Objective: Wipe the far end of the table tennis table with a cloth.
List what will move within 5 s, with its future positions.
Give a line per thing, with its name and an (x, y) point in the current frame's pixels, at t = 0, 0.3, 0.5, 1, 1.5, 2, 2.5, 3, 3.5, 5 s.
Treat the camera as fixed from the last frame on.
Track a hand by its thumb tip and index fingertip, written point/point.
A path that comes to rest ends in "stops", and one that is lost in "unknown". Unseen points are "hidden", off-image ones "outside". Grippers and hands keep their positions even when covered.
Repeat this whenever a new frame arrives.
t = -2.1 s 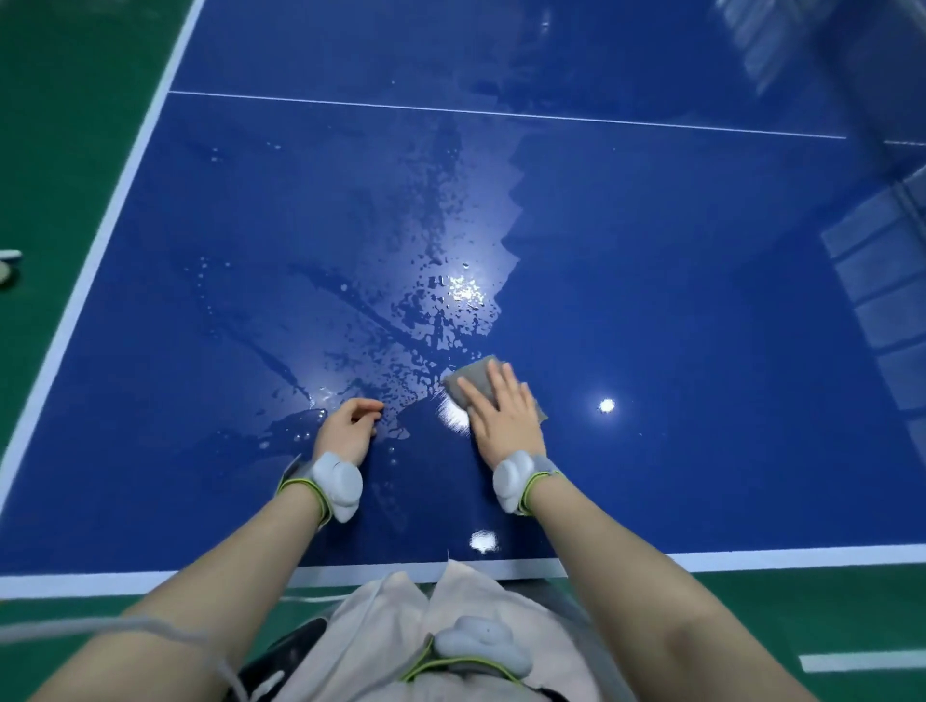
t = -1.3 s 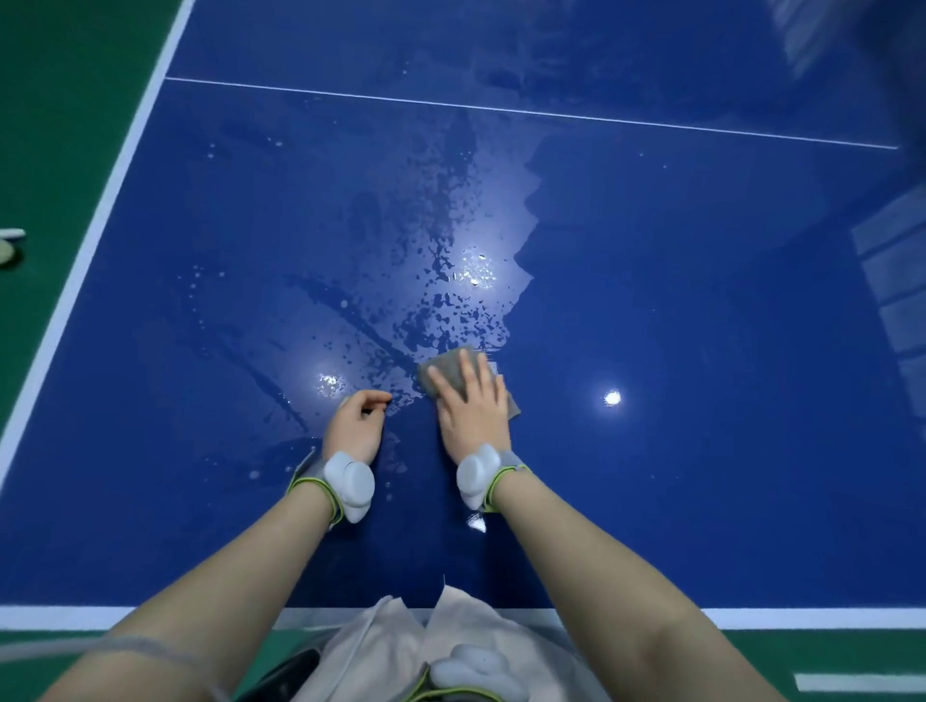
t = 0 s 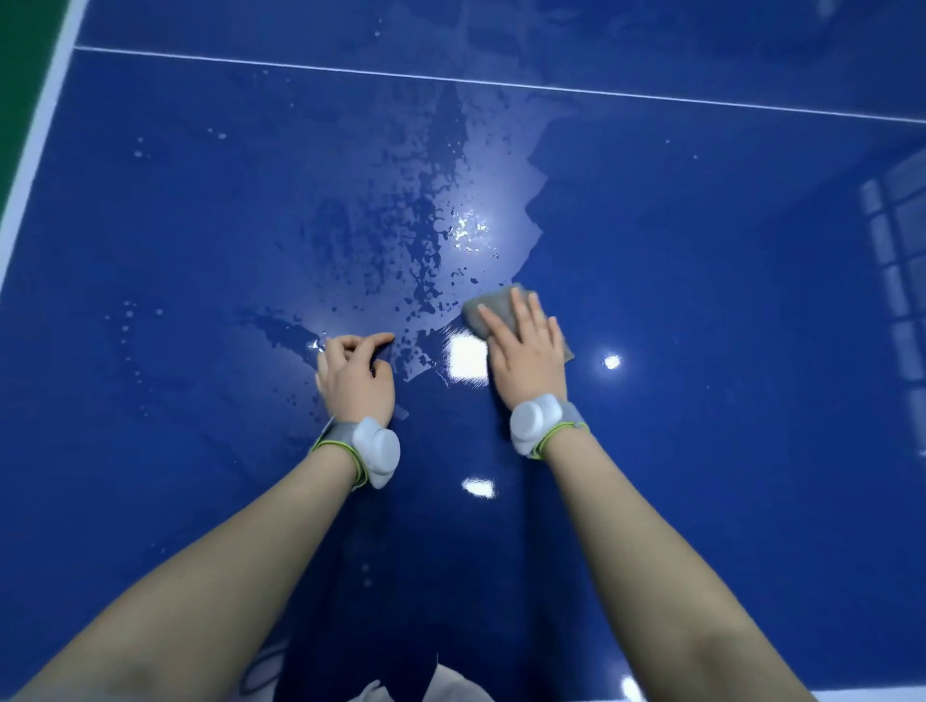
gray cloth: (511, 321) (469, 309) (490, 285) (484, 258) (486, 213) (492, 162) (509, 111) (472, 117) (463, 180) (427, 374)
left hand: (368, 361)/(386, 337) (375, 337)/(391, 312) (386, 312)/(397, 291) (403, 246)/(397, 230) (406, 244)/(397, 229) (404, 242)/(398, 231) (402, 236)/(398, 230) (404, 235)/(398, 229) (367, 268)/(378, 255) (285, 472)/(305, 435)
right hand: (493, 338)/(481, 310) (452, 330)/(439, 307) (475, 303)/(461, 281) (474, 279)/(457, 260) (469, 227)/(458, 209) (478, 173)/(480, 149) (490, 118)/(502, 90) (459, 134)/(454, 102) (448, 194)/(442, 160) (416, 397)/(402, 365)

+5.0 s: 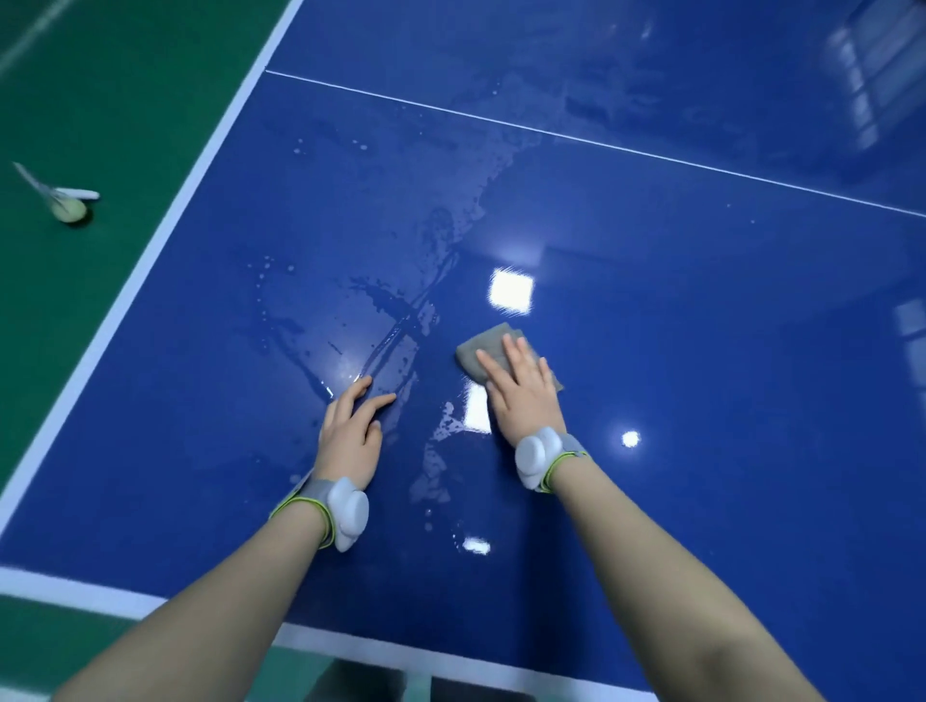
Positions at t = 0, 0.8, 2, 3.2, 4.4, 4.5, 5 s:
gray cloth: (502, 359) (450, 450) (457, 581) (392, 613) (296, 609) (273, 585) (248, 604)
left hand: (367, 420)/(389, 393) (331, 496)/(353, 459) (317, 554)/(340, 516) (290, 636)/(292, 574) (298, 623)/(321, 560) (274, 597)/(299, 535) (234, 632)/(294, 600)
right hand: (491, 376)/(480, 349) (430, 467)/(429, 423) (419, 594)/(440, 530) (382, 649)/(376, 600) (353, 660)/(368, 599) (348, 666)/(365, 606) (314, 659)/(343, 595)

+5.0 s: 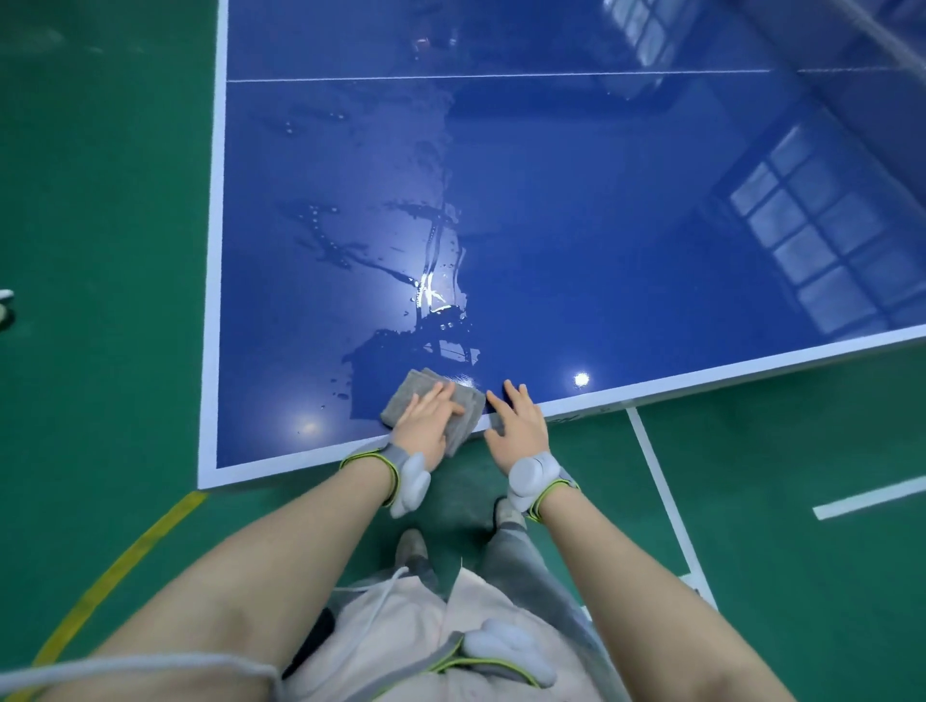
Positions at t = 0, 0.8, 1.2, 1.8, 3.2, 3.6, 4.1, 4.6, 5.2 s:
gray cloth: (433, 408) (454, 393) (484, 323) (445, 301) (401, 323) (316, 346) (287, 363) (301, 363) (313, 396)
left hand: (434, 425)/(461, 396) (450, 397)/(466, 358) (394, 361)/(397, 330) (365, 358)/(342, 328) (270, 359)/(273, 326) (255, 375)/(261, 343) (234, 395)/(241, 356) (218, 411)/(221, 367) (213, 456)/(218, 403)
right hand: (493, 424)/(490, 387) (459, 390)/(450, 350) (470, 328)/(473, 297) (439, 308)/(441, 296) (386, 332)/(395, 304) (297, 357)/(301, 337) (256, 384)/(267, 374) (289, 383)/(282, 342) (290, 439)/(290, 405)

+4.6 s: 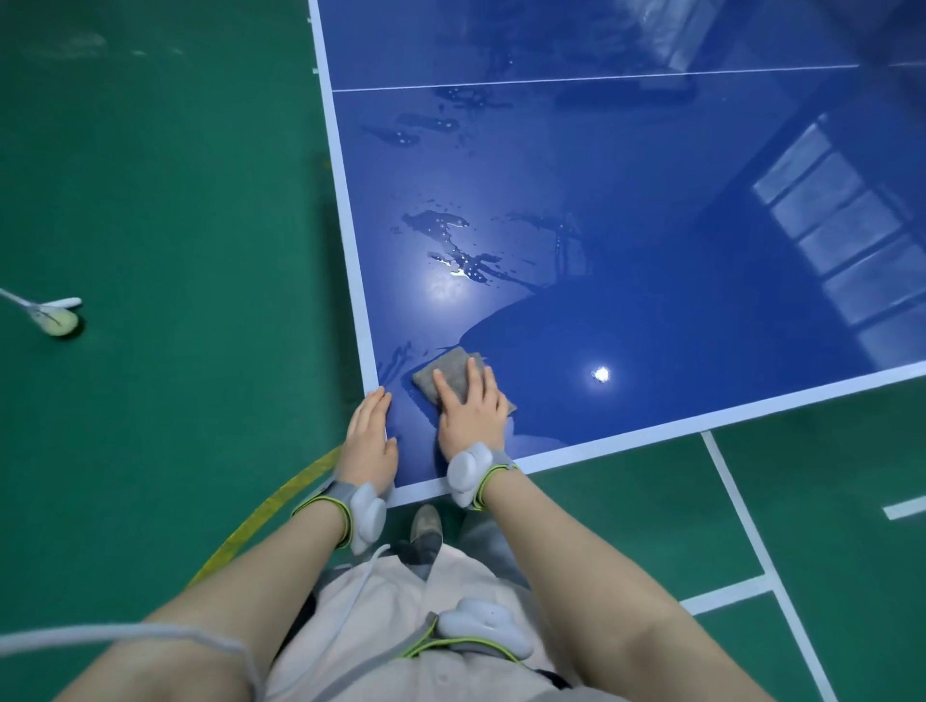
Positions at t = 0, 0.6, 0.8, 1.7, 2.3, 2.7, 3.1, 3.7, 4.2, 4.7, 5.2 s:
gray cloth: (459, 382) (472, 415) (448, 439) (530, 433) (455, 442) (402, 468) (399, 451) (390, 389) (402, 356) (417, 344) (415, 346)
left hand: (386, 432)/(383, 388) (390, 478)/(386, 423) (387, 484)/(386, 431) (366, 497)/(387, 447) (335, 483)/(377, 442) (325, 474)/(374, 442) (300, 456)/(346, 422) (298, 376)/(344, 349) (358, 317)/(392, 303) (372, 294)/(403, 282) (375, 252)/(403, 256)
right hand: (449, 402)/(438, 361) (455, 458)/(449, 423) (456, 480)/(438, 459) (526, 448)/(519, 410) (457, 461)/(448, 424) (398, 489)/(389, 450) (391, 464)/(392, 425) (373, 401)/(377, 379) (388, 377)/(384, 362) (396, 359)/(397, 346) (376, 356)/(402, 336)

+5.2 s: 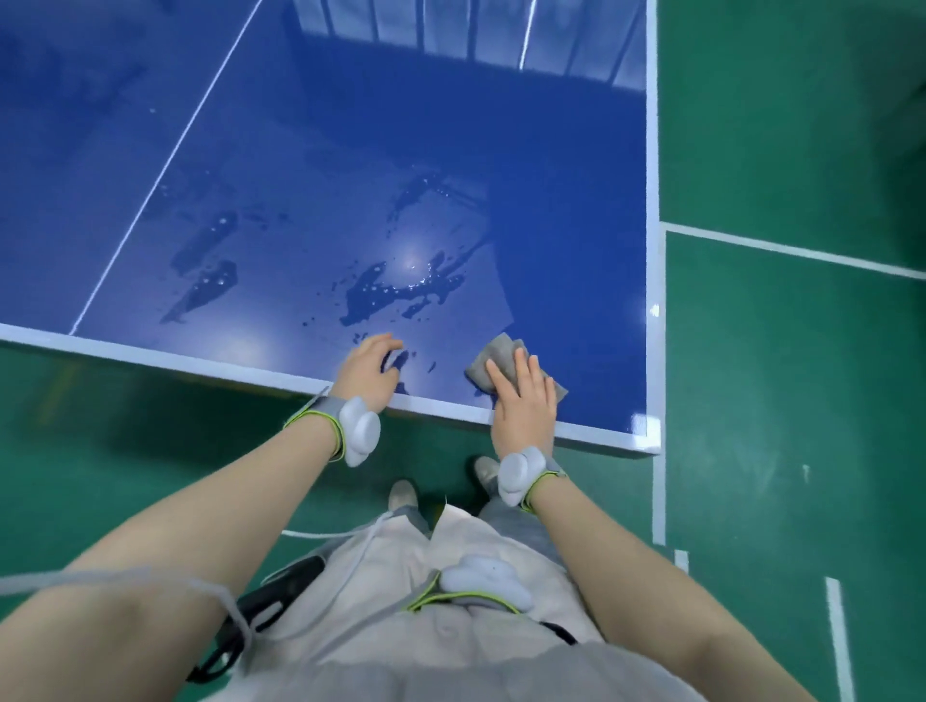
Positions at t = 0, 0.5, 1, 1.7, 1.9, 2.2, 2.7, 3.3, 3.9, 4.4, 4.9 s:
gray cloth: (509, 369) (510, 377) (474, 365) (505, 326) (454, 318) (482, 295) (477, 261) (472, 244) (456, 219) (433, 184) (385, 181)
left hand: (387, 365)/(398, 340) (347, 368)/(361, 335) (358, 366)/(364, 335) (367, 330)/(372, 304) (374, 316)/(375, 288) (378, 300)/(376, 274) (382, 296)/(383, 267) (371, 288)/(380, 266) (351, 234)/(353, 208) (342, 224)/(349, 207) (336, 218)/(349, 208)
right hand: (503, 412)/(487, 379) (501, 397)/(498, 357) (474, 393)/(459, 355) (504, 345)/(491, 311) (451, 341)/(433, 310) (485, 314)/(465, 290) (470, 281)/(466, 275) (462, 257)/(459, 234) (448, 227)/(449, 208) (422, 189)/(425, 177) (374, 194)/(372, 173)

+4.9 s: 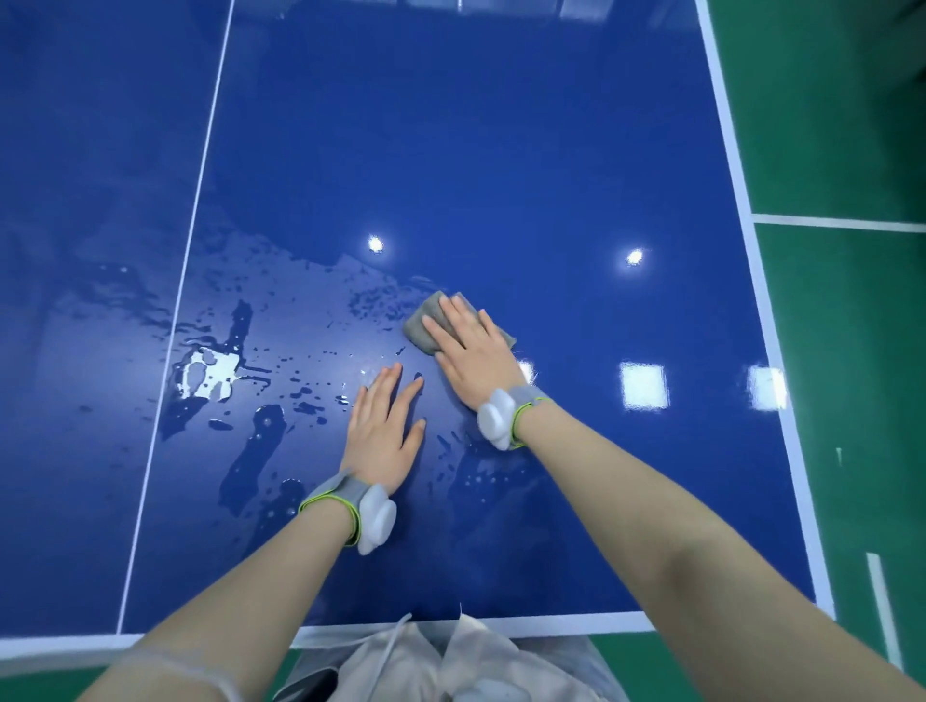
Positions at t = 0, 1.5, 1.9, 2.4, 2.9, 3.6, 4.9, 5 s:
gray cloth: (450, 326) (528, 451) (536, 509) (534, 542) (473, 570) (439, 575) (399, 546) (412, 538)
left hand: (421, 417)/(416, 372) (399, 475)/(393, 427) (399, 528)/(394, 478) (395, 591)/(393, 537) (394, 617)/(388, 560) (298, 594)/(274, 520) (212, 566)/(238, 516) (205, 555)/(235, 513)
right hand: (442, 348)/(429, 315) (504, 480)/(506, 449) (529, 543)/(521, 501) (525, 577)/(524, 538) (457, 607)/(458, 563) (431, 613)/(432, 566) (380, 561)/(401, 513) (387, 543)/(421, 505)

